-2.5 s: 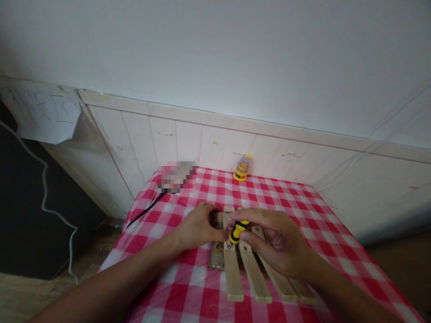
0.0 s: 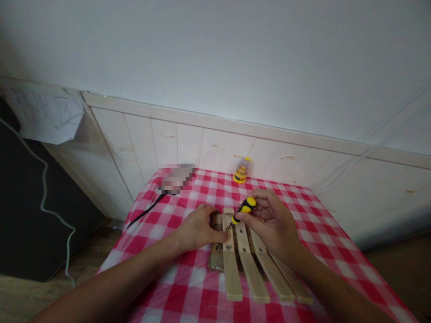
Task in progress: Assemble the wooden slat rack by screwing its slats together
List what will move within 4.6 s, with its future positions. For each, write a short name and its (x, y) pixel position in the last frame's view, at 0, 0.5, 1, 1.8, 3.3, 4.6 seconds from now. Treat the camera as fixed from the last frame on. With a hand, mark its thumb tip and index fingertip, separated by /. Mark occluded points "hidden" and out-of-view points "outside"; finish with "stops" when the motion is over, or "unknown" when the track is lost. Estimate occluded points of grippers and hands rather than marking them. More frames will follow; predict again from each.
yellow and black screwdriver: (242, 212) (244, 221) (240, 229) (241, 230) (241, 233) (243, 230)
right hand: (236, 213)/(245, 200) (241, 222)/(238, 204) (240, 231)/(231, 215) (242, 232)/(235, 221) (244, 235)/(230, 224) (236, 231)/(237, 218)

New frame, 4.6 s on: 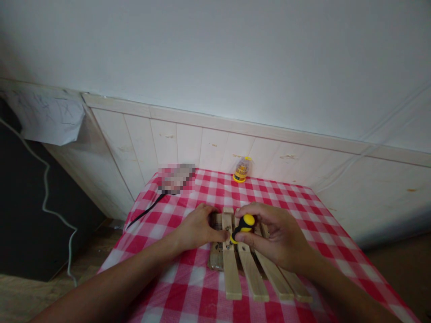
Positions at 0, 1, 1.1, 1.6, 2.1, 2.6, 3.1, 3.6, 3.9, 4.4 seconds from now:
yellow and black screwdriver: (242, 229) (238, 216) (239, 214) (240, 214) (240, 216) (240, 215) (244, 222) (241, 229) (239, 234) (241, 230)
right hand: (235, 230)/(236, 217) (243, 215)/(232, 204) (243, 214)/(235, 202) (239, 213)/(238, 202) (238, 217)/(235, 206) (236, 216)/(235, 205) (243, 221)/(240, 210) (240, 227)/(235, 214) (242, 235)/(227, 222) (233, 231)/(236, 223)

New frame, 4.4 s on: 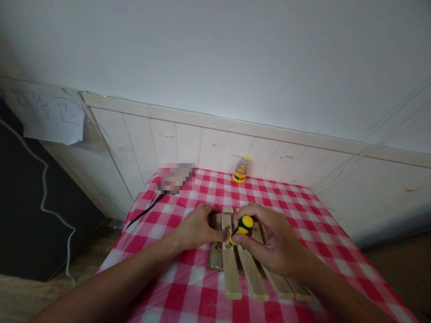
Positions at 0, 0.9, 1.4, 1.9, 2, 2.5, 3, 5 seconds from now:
yellow and black screwdriver: (241, 230) (242, 217) (241, 213) (239, 214) (239, 213) (240, 212) (243, 212) (241, 233)
right hand: (233, 231)/(236, 223) (236, 219)/(236, 204) (239, 214)/(236, 194) (240, 214)/(235, 199) (239, 214)/(236, 200) (236, 214)/(239, 203) (238, 215)/(245, 205) (233, 237)/(224, 228)

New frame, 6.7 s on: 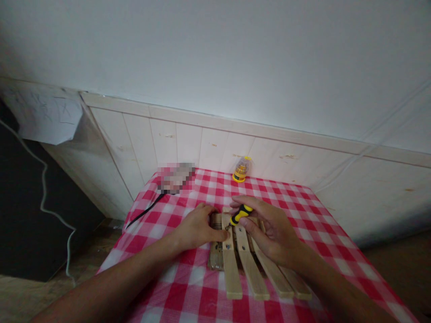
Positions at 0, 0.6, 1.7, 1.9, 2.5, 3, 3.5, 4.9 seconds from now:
yellow and black screwdriver: (238, 215) (239, 214) (240, 227) (239, 232) (239, 231) (240, 229) (242, 211) (236, 215)
right hand: (241, 216)/(230, 200) (237, 215)/(234, 201) (237, 230)/(232, 214) (240, 235)/(225, 216) (232, 237)/(232, 224) (231, 236)/(234, 224) (238, 214)/(237, 199) (242, 216)/(230, 200)

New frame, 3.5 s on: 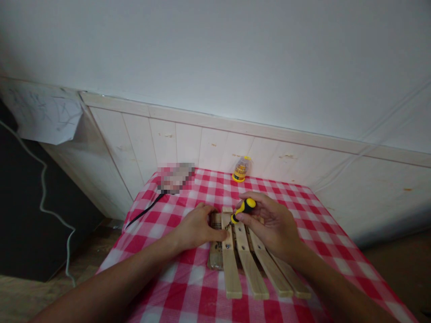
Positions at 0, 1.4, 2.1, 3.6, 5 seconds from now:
yellow and black screwdriver: (242, 211) (236, 215) (237, 213) (237, 228) (239, 228)
right hand: (238, 213)/(237, 199) (241, 215)/(230, 200) (237, 214)/(232, 198) (238, 232)/(228, 214) (233, 234)/(234, 222)

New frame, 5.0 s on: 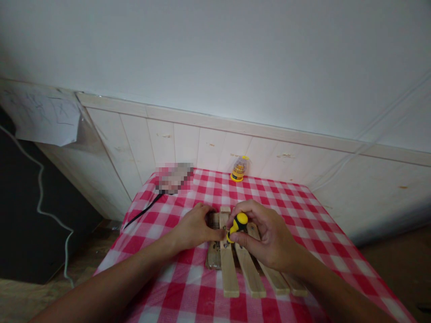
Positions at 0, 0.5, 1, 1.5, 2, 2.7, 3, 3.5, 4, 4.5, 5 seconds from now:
yellow and black screwdriver: (236, 227) (237, 226) (240, 217) (239, 208) (238, 212) (237, 211) (237, 211) (237, 209) (237, 210) (241, 218) (235, 229)
right hand: (230, 233)/(231, 221) (226, 236)/(234, 220) (231, 221)/(240, 209) (233, 212)/(239, 199) (236, 218)/(233, 202) (231, 216)/(234, 203) (229, 215)/(236, 203) (231, 213)/(234, 198) (230, 214)/(234, 199) (236, 220)/(234, 205) (234, 232)/(223, 217)

